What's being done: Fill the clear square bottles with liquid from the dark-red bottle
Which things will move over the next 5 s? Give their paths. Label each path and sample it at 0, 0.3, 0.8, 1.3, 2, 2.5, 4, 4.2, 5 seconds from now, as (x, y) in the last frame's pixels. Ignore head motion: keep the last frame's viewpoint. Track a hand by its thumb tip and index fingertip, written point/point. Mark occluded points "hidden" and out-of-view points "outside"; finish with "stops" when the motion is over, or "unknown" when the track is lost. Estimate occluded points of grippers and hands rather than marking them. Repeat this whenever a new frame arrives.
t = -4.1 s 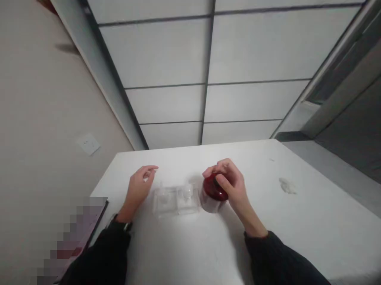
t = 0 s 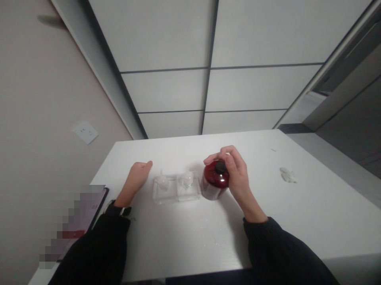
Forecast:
right hand: (226, 154)/(218, 161) (211, 167)/(214, 162) (217, 165)/(211, 159) (220, 165)/(211, 161) (219, 167)/(213, 160) (219, 166)/(209, 162) (216, 169)/(210, 161) (217, 168)/(212, 163) (221, 167)/(212, 164)

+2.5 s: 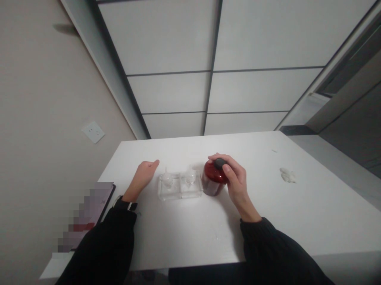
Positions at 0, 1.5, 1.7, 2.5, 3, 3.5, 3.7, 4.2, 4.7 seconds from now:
black bottle cap: (220, 164) (219, 164) (219, 164) (219, 165) (221, 166) (244, 149) (233, 156) hidden hidden
right hand: (221, 164)/(212, 161) (218, 166)/(212, 159) (219, 166)/(214, 161) (223, 165)/(214, 162) (223, 164)/(212, 162) (244, 152)/(237, 145) (227, 156)/(230, 150) (220, 172)/(214, 165) (216, 180)/(220, 155)

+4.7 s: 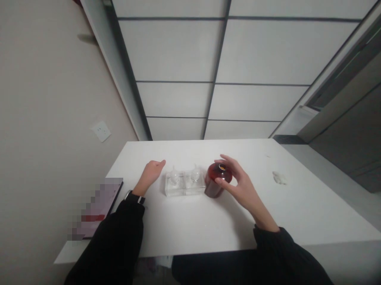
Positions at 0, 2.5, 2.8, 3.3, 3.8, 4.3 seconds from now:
dark-red bottle: (217, 179) (222, 214) stops
clear pump top with tube: (174, 174) (177, 168) (178, 169) (178, 167) (180, 168) (180, 169)
left hand: (166, 161)/(156, 169) (180, 199)/(177, 176) stops
right hand: (219, 176)/(222, 156) (171, 174)/(171, 171) (171, 174)/(171, 170) (170, 172)/(170, 167) stops

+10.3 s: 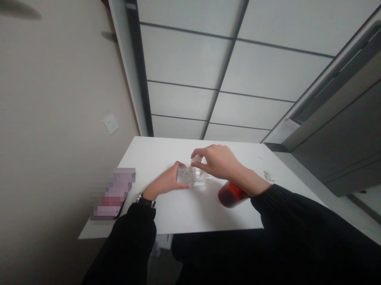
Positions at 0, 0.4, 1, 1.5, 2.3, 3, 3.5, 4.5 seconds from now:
clear square bottle: (185, 176) (185, 176) (185, 178) (185, 180) (178, 188) (177, 198) stops
clear square bottle: (202, 179) (202, 179) (202, 179) (202, 179) (202, 179) (202, 179) (199, 179) (202, 197)
clear pump top with tube: (196, 160) (197, 159) (206, 146) (189, 162) (186, 157) stops
clear pump top with tube: (207, 176) (207, 176) (207, 176) (207, 176) (207, 176) (207, 176) (201, 170) (219, 190)
left hand: (190, 188)/(186, 168) (190, 187)/(185, 168) (188, 188)/(185, 170) (187, 188)/(185, 170) (183, 198)/(177, 179) (195, 183)/(192, 159) (201, 174)/(198, 166) (214, 192)/(218, 167)
right hand: (193, 162)/(193, 158) (194, 162)/(194, 158) (202, 146)/(205, 145) (192, 159)/(191, 157) (285, 217)/(283, 236) (299, 225)/(285, 236) (292, 219)/(281, 228) (293, 218)/(281, 230)

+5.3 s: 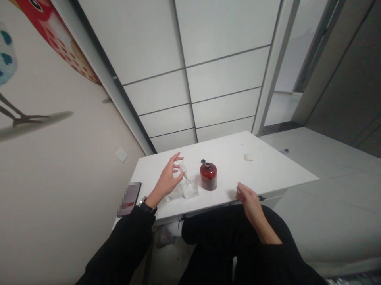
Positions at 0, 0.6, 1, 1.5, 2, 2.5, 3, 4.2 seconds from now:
clear square bottle: (190, 188) (190, 188) (190, 188) (190, 188) (190, 188) (190, 188) (191, 187) (186, 172)
clear pump top with tube: (183, 169) (183, 169) (183, 169) (172, 164) (176, 166) stops
left hand: (183, 173)/(181, 153) (184, 175)/(184, 155) (184, 175)/(185, 157) (173, 162)/(170, 151) (178, 168)/(179, 163) (175, 169)/(177, 162) (189, 196)/(193, 173) (186, 172)/(184, 155)
right hand: (237, 182)/(241, 194) (237, 183)/(241, 195) (237, 183)/(241, 195) (237, 185)/(241, 196) (236, 183)/(239, 195) (233, 180)/(239, 193) (230, 182)/(236, 195) (233, 181)/(237, 194)

